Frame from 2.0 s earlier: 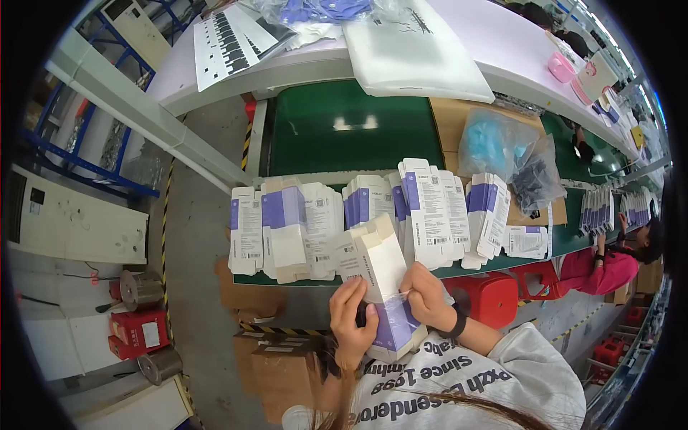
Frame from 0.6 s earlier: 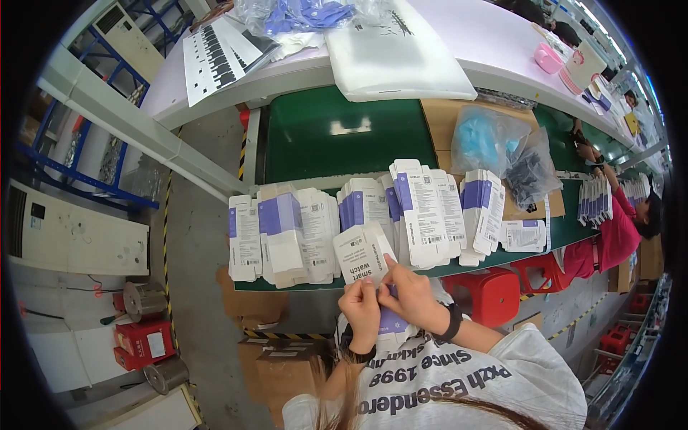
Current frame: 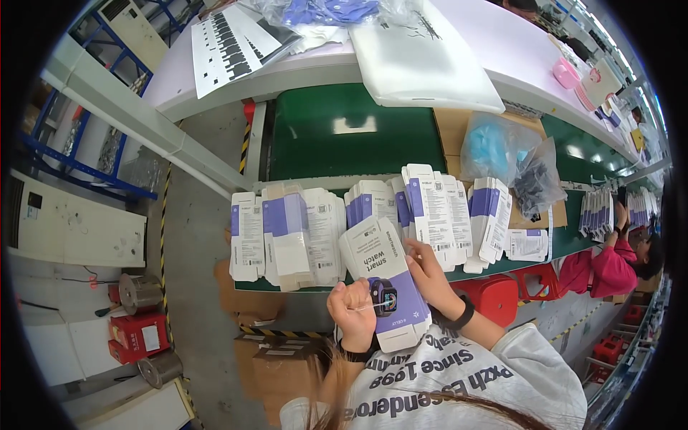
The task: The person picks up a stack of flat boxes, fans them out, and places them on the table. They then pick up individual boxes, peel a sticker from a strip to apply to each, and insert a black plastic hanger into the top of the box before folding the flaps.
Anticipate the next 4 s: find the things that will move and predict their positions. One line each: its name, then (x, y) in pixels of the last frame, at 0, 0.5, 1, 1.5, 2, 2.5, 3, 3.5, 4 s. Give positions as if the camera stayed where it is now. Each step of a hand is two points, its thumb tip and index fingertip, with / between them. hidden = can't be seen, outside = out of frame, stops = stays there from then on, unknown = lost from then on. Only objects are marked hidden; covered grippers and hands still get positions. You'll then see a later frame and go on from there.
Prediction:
stack of flat white and purple boxes: (385, 284) (387, 286) (412, 278) (432, 275) (425, 292) (403, 289) (428, 295) (423, 283) (371, 252)
left hand: (337, 283)/(343, 308) (348, 292)/(347, 313) (313, 332)/(326, 345) (388, 303)/(377, 276) (419, 322)/(402, 295) (380, 307)/(355, 286) (357, 298)/(343, 277) (368, 295)/(355, 274) (388, 280)/(342, 273)
right hand: (409, 257)/(410, 248) (393, 281)/(394, 250) (435, 277)/(407, 272) (466, 284)/(433, 274) (458, 297)/(426, 277) (461, 274)/(433, 270) (490, 305)/(500, 301) (465, 295)/(467, 304) (423, 267)/(407, 232)

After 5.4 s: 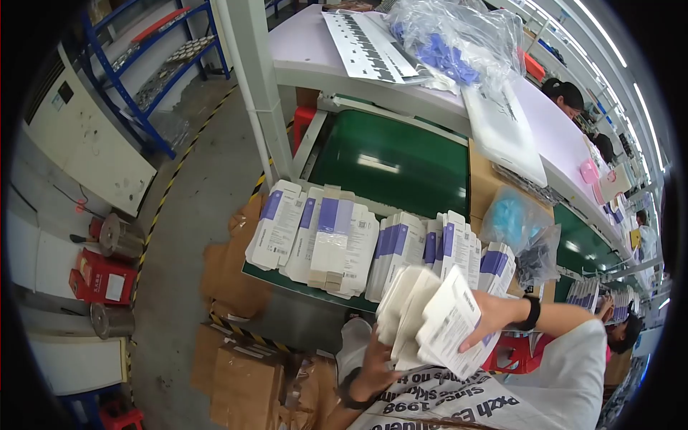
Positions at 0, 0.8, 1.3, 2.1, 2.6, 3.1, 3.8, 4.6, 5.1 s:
stack of flat white and purple boxes: (435, 320) (411, 319) (395, 292) (399, 258) (410, 249) stops
stack of flat white and purple boxes: (333, 236) (333, 236) (333, 236) (333, 236) (333, 236) (323, 227) (389, 350) (319, 252) (323, 252)
left hand: (405, 369)/(390, 317) (395, 363)/(387, 328) (379, 315)/(369, 290) (387, 272)/(371, 243) (366, 266)/(361, 258) (331, 253)/(296, 250) (379, 367)/(368, 354) (312, 272)/(302, 254) (318, 268)/(315, 259)
right hand: (462, 352)/(437, 309) (420, 353)/(401, 308) (400, 315)/(413, 282) (426, 270)/(453, 257) (436, 274)/(460, 262) (401, 305)/(413, 267) (405, 360)/(405, 349) (327, 265)/(328, 258) (327, 269)/(328, 259)

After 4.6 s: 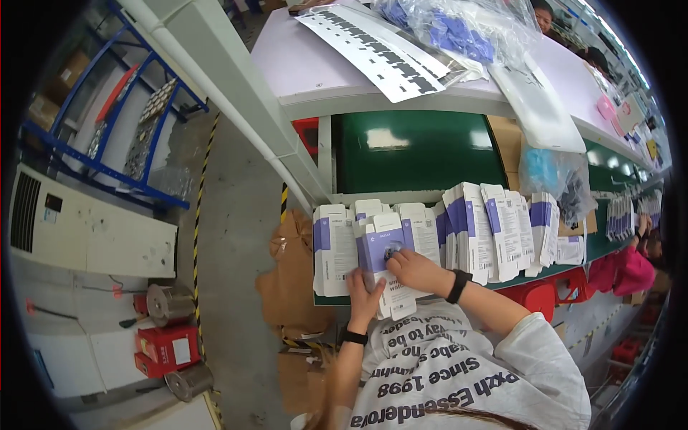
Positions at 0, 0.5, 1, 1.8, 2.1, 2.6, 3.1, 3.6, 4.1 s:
left hand: (383, 283)/(365, 268) (388, 278)/(383, 271) (391, 279)/(381, 278) (383, 279)/(377, 278) (382, 277)/(378, 272) (398, 280)/(392, 280) (376, 276)/(369, 289) (359, 282)/(346, 280) (382, 300)/(385, 315)
right hand: (398, 275)/(396, 268) (396, 276)/(395, 268) (389, 276)/(391, 271) (388, 275)/(388, 273) (391, 280)/(392, 273) (399, 261)/(404, 259) (401, 262)/(413, 254) (378, 287)/(417, 245) (384, 286)/(422, 244)

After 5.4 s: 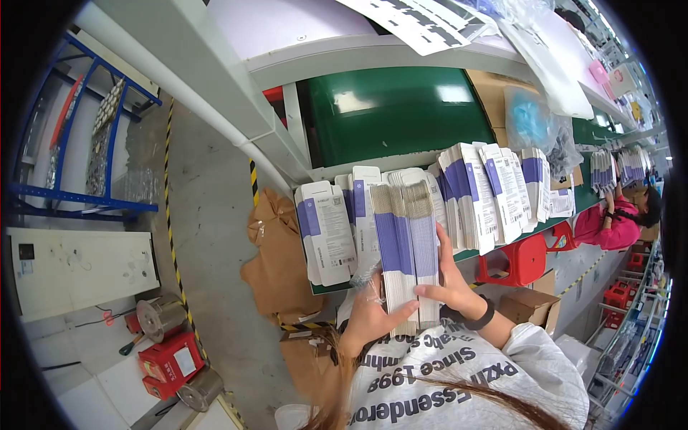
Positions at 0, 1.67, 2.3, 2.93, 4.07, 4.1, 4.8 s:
stack of flat white and purple boxes: (409, 256) (404, 263) (381, 274) (350, 290) (385, 266) (383, 266) (417, 214)
left hand: (414, 301)/(392, 262) (413, 308)/(391, 270) (346, 324)/(353, 288) (339, 332)/(336, 295) (346, 291)/(340, 270) (351, 292)/(347, 271) (417, 230)/(401, 230)
right hand: (417, 289)/(437, 218) (414, 294)/(431, 222) (442, 293)/(407, 274) (407, 323)/(390, 267) (419, 284)/(404, 250) (416, 286)/(401, 252) (427, 268)/(440, 235)

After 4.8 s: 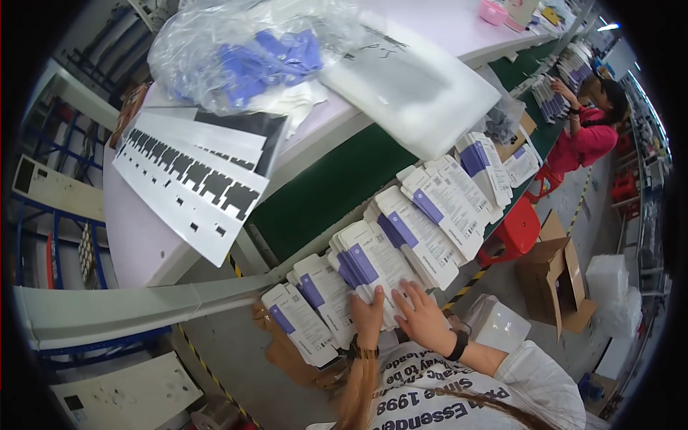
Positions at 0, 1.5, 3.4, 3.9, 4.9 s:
stack of flat white and purple boxes: (374, 269) (332, 278) stops
single white and purple box: (520, 164) (520, 164) (520, 164) (504, 164) (535, 153)
left hand: (378, 287)/(367, 289) (541, 228)/(536, 216) (572, 218)/(571, 206) (510, 183)/(494, 155) (536, 165)/(528, 155)
right hand: (400, 318)/(396, 289) (525, 174)/(527, 172) (572, 155)/(566, 159) (490, 128)/(486, 123) (536, 139)/(533, 137)

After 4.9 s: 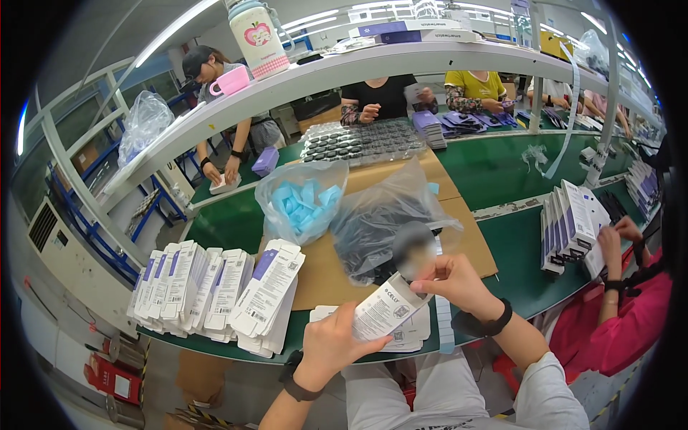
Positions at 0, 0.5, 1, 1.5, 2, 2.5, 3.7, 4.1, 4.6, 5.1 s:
single white and purple box: (383, 310) (397, 321) (403, 332) (386, 356) (400, 363) (398, 349) (413, 356) (416, 352) (407, 355) (432, 394)
black plastic hanger: hidden (419, 299) (422, 310) (397, 328) (404, 337) (407, 319) (426, 325) (425, 321) (410, 324) (430, 362)
left hand: (389, 338)/(357, 306) (395, 349)/(365, 318) (403, 358)/(378, 330) (399, 368)/(377, 348) (409, 380)/(399, 356) (412, 359)/(388, 344) (431, 367)/(397, 360) (427, 367)/(396, 358) (413, 364)/(393, 348) (436, 406)/(402, 372)
right hand: (413, 287)/(415, 283) (420, 301)/(420, 290) (421, 317)/(416, 304) (456, 334)/(455, 317) (450, 353)/(451, 344) (464, 350)/(469, 345) (437, 331)/(439, 325) (433, 326)/(434, 313) outside (464, 374)/(469, 355)

